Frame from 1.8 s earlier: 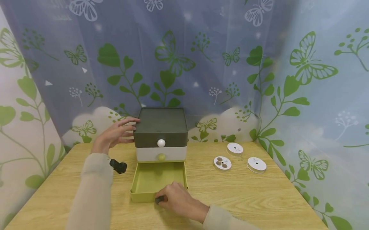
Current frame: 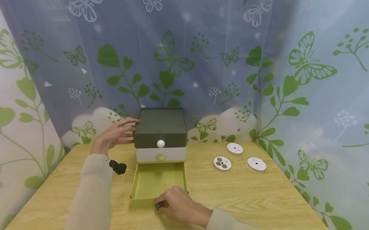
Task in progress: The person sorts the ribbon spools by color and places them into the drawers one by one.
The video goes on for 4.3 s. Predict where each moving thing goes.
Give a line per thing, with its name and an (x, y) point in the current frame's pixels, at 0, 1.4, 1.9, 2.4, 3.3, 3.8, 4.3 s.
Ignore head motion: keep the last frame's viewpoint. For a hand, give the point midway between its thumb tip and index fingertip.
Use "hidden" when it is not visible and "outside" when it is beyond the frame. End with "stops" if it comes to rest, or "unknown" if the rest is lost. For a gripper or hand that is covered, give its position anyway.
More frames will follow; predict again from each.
white ribbon spool with brown circles: (222, 164) (222, 164) (221, 163) (221, 164) (218, 167) (213, 166) (207, 165)
right hand: (158, 202) (209, 162) (214, 164) (215, 164) (213, 166) (208, 165) (203, 167)

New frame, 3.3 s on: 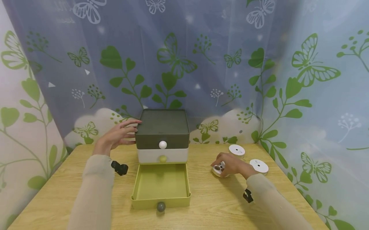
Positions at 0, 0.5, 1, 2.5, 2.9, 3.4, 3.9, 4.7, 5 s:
white ribbon spool with brown circles: (220, 169) (215, 167) (210, 167) (180, 174) (172, 176) (163, 179) (156, 184) (151, 186) (150, 187)
right hand: (215, 168) (210, 167) (205, 168) (178, 177) (171, 178) (162, 181) (155, 186) (151, 190) (151, 190)

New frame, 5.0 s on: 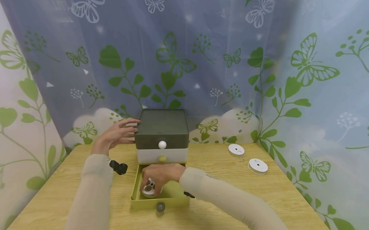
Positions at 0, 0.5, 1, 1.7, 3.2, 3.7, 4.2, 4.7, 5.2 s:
right hand: (150, 190) (148, 192) (146, 194) (147, 193) (185, 171) (201, 165) (215, 156) (231, 155) (241, 158)

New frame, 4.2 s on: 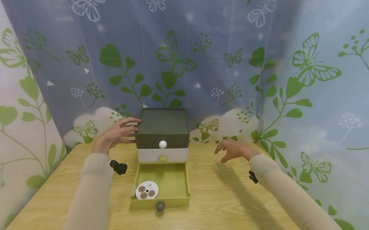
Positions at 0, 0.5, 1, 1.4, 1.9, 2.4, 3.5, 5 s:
white spool of pale ribbon: (259, 166) (259, 166) (259, 166) (259, 166) (259, 166) (252, 162) (229, 159) (200, 163)
right hand: (216, 156) (232, 155) (241, 158) (246, 162) (248, 165) (243, 161) (222, 160) (196, 166)

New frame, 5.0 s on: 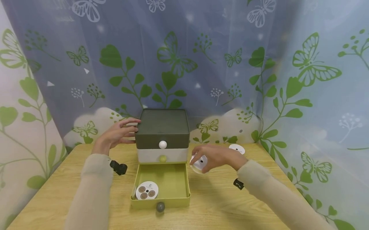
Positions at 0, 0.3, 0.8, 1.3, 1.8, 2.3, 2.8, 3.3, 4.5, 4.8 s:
white spool of pale ribbon: (199, 163) (190, 166) (179, 171) (172, 176) (168, 180) (165, 182) (164, 180) (161, 178) stops
right hand: (196, 166) (187, 169) (176, 174) (170, 179) (166, 182) (166, 185) (164, 182) (160, 180) (167, 177) (178, 169)

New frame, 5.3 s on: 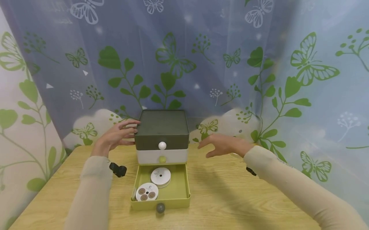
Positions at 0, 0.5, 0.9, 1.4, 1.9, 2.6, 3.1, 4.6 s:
white spool of yellowish ribbon: (236, 150) (236, 150) (236, 150) (236, 150) (235, 151) (235, 151) (235, 152) (229, 153)
right hand: (201, 151) (220, 147) (224, 148) (226, 150) (228, 150) (228, 151) (228, 151) (222, 151)

